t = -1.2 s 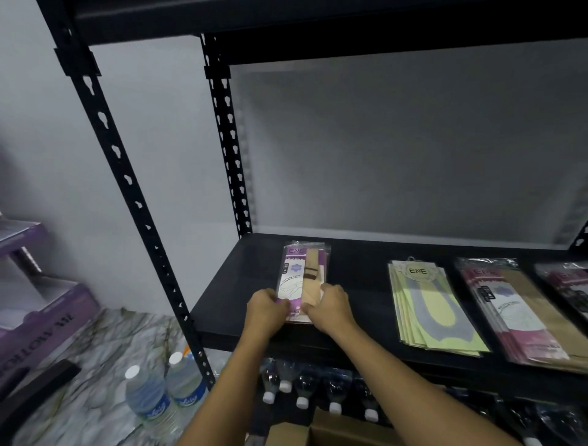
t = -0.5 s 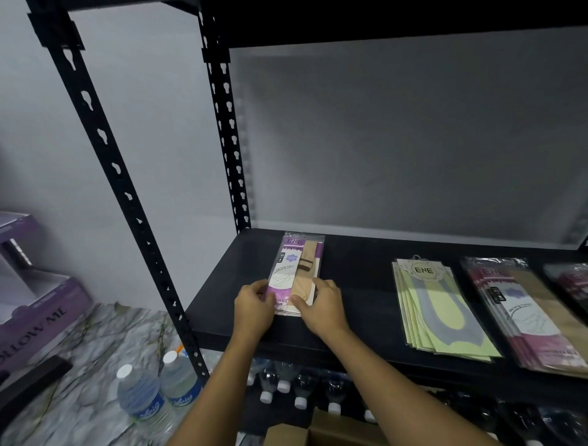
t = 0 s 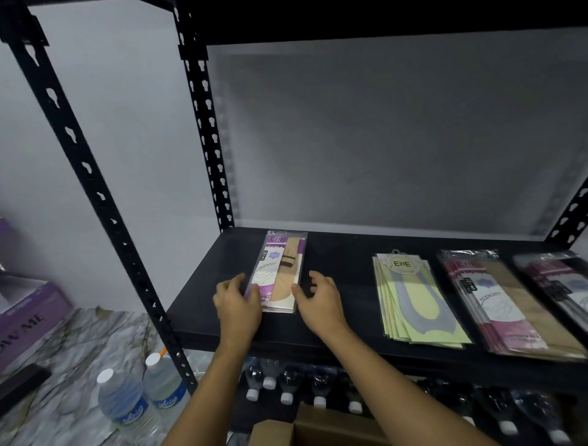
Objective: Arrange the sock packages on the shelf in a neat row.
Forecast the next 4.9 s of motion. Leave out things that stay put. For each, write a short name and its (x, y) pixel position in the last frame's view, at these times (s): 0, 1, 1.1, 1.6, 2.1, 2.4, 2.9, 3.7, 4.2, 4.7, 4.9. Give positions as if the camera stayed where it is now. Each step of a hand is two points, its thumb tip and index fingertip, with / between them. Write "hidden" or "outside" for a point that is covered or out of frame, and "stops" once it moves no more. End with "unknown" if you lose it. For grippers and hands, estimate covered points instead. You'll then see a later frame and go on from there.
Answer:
yellow-green liner sock packages: (417, 298) (412, 295) (412, 295) (408, 294) (370, 279) (361, 270) stops
pink-labeled beige sock packages: (503, 302) (503, 302) (503, 302) (503, 302) (503, 302) (503, 302) (503, 302) (498, 300) (457, 282) (448, 277) (451, 277)
left hand: (253, 286)/(243, 277) (414, 337)/(391, 298) (418, 340)/(391, 299) (406, 336)/(384, 297) (361, 318)/(344, 284) (350, 307)/(339, 277) (355, 305)/(338, 276) (538, 362)/(499, 314) (479, 329)/(454, 294) (456, 321)/(441, 286) (464, 319)/(436, 280)
right hand: (294, 284)/(310, 270) (426, 321)/(433, 312) (426, 322)/(430, 312) (424, 323)/(429, 302) (379, 304)/(385, 287) (370, 292)/(375, 281) (376, 289)/(382, 278) (551, 332)/(544, 326) (497, 309)/(491, 303) (479, 300)/(477, 294) (498, 297)/(508, 291)

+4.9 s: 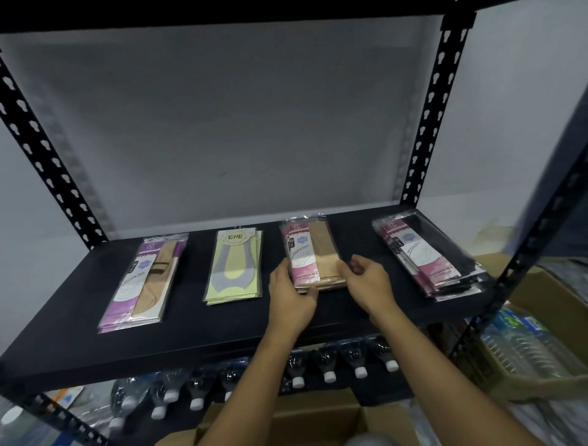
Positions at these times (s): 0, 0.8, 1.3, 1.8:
pink-labeled black sock packages: (426, 253) (424, 250) (423, 253) (380, 248)
left hand: (315, 288)/(293, 258) (463, 286)/(421, 256) (440, 286)/(433, 264) (395, 276)/(384, 253)
right hand: (339, 262)/(353, 255) (459, 258)/(466, 254) (464, 266)/(455, 261) (416, 260)/(413, 253)

